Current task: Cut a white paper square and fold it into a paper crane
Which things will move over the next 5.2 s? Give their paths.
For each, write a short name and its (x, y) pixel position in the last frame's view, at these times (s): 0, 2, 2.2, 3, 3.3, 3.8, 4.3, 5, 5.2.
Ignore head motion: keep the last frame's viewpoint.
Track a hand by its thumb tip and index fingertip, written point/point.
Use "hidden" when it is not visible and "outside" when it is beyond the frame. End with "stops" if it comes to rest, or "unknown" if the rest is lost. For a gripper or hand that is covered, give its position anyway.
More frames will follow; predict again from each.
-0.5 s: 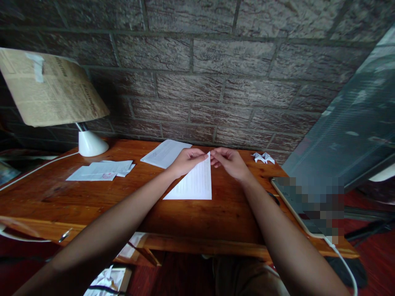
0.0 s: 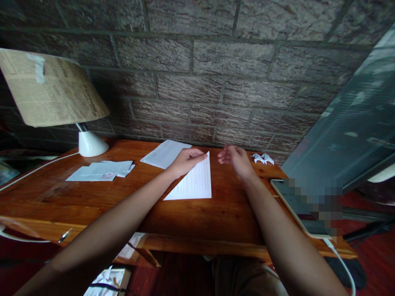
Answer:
white folded paper square: (195, 183) (193, 179) (193, 180) (191, 173) (194, 168) (211, 152) (214, 154) (206, 152) (213, 157)
black-handled scissors: hidden hidden (244, 186) (216, 156) (216, 156) hidden hidden hidden hidden
left hand: (209, 156)/(207, 159) (205, 155)/(204, 154) (203, 147)/(204, 150) (191, 142)/(195, 145) (178, 137)/(183, 140) (205, 158)/(205, 150) (209, 167)/(208, 151) (199, 150)/(198, 147) (205, 153)/(205, 152)

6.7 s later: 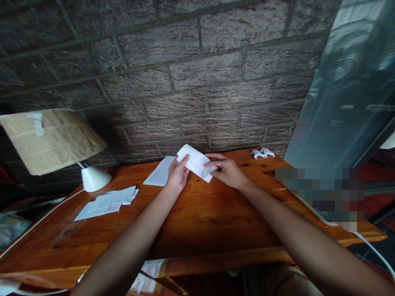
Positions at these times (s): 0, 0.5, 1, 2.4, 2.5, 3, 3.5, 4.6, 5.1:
white folded paper square: (196, 162) (206, 174) (206, 173) (204, 176) stops
left hand: (190, 154)/(187, 152) (203, 162)/(200, 154) (202, 161)/(203, 158) (200, 159)/(202, 158) (200, 159)/(202, 159) (200, 158)/(202, 160) stops
right hand: (209, 173)/(204, 167) (207, 168)/(204, 165) (206, 169)/(202, 164) (208, 161)/(205, 159) (208, 160)/(206, 159) (209, 158)/(208, 160) (208, 158)/(209, 162) (208, 159)/(208, 162) (213, 152)/(207, 157)

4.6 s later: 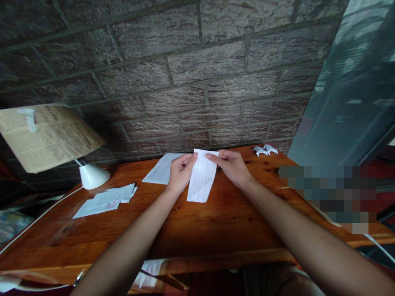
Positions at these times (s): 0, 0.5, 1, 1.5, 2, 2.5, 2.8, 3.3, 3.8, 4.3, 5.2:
white folded paper square: (202, 175) (201, 173) (197, 169) (197, 166) (197, 166) (200, 162) (203, 157) (203, 153) (209, 147) (206, 145) (206, 145)
left hand: (197, 154)/(201, 157) (197, 154)/(199, 157) (190, 151)/(192, 154) (188, 150)/(190, 153) (188, 150)/(190, 151) (194, 153)/(195, 151) (200, 157)/(201, 157) stops
right hand: (207, 156)/(208, 159) (213, 148)/(207, 154) (201, 167)/(198, 169) (200, 169)/(199, 169) (201, 170)/(197, 168) (203, 166)/(201, 164) (206, 161)/(204, 160) (205, 163)/(203, 163) (209, 158)/(208, 157) (207, 161)/(207, 161) (208, 164)/(209, 164)

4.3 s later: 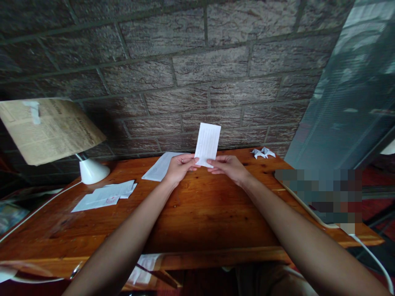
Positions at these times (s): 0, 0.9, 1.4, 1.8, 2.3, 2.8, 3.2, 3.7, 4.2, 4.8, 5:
white folded paper square: (207, 146) (207, 146) (218, 155) (218, 152) (215, 152) (215, 152) (215, 151) (208, 162) (204, 171) stops
left hand: (202, 159)/(200, 156) (201, 159)/(200, 156) (206, 166)/(206, 165) (204, 162)/(203, 160) (199, 157)/(198, 155) (197, 155)/(196, 154) (197, 155)/(196, 154) (199, 155)/(199, 153) (201, 156)/(201, 157) stops
right hand: (207, 161)/(207, 161) (208, 164)/(209, 164) (215, 154)/(214, 153) (216, 151)/(216, 151) (214, 153)/(214, 152) (213, 153)/(215, 151) (213, 154)/(215, 151) (209, 163)/(208, 159) (206, 164)/(203, 164) (211, 153)/(210, 155) (212, 153)/(210, 155)

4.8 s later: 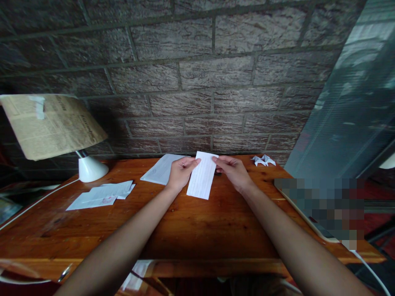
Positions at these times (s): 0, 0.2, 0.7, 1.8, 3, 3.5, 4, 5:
white folded paper square: (202, 175) (202, 176) (202, 176) (199, 175) (197, 170) (195, 170) (192, 167) (192, 165)
left hand: (200, 160)/(200, 161) (200, 160)/(200, 162) (201, 161)/(200, 162) (198, 159)/(197, 160) (192, 156)/(192, 156) (191, 155)/(190, 156) (187, 153)/(186, 155) (185, 152)/(184, 154)
right hand: (212, 158)/(211, 160) (213, 158)/(210, 160) (214, 157)/(212, 158) (207, 166)/(204, 169) (203, 177)/(201, 174) (201, 179)/(200, 177) (198, 185)/(197, 182) (197, 183)/(199, 181)

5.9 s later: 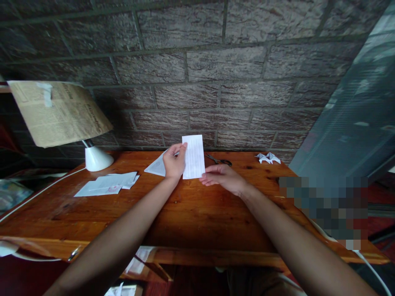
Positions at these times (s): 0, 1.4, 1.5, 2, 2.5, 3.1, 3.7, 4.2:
white folded paper square: (193, 157) (216, 150) (217, 149) (218, 147) (220, 148) (220, 148) (222, 147) (203, 164)
left hand: (186, 144)/(186, 146) (209, 161)/(210, 162) (209, 161)/(210, 162) (208, 161)/(209, 162) (205, 157)/(205, 156) (208, 160)/(207, 163) (200, 152)/(199, 162) (203, 156)/(205, 156)
right hand: (201, 177)/(201, 177) (219, 153)/(219, 157) (220, 152)/(220, 157) (219, 153)/(221, 159) (220, 152)/(222, 158) (221, 152)/(222, 158) (224, 150)/(224, 156) (208, 170)/(208, 173)

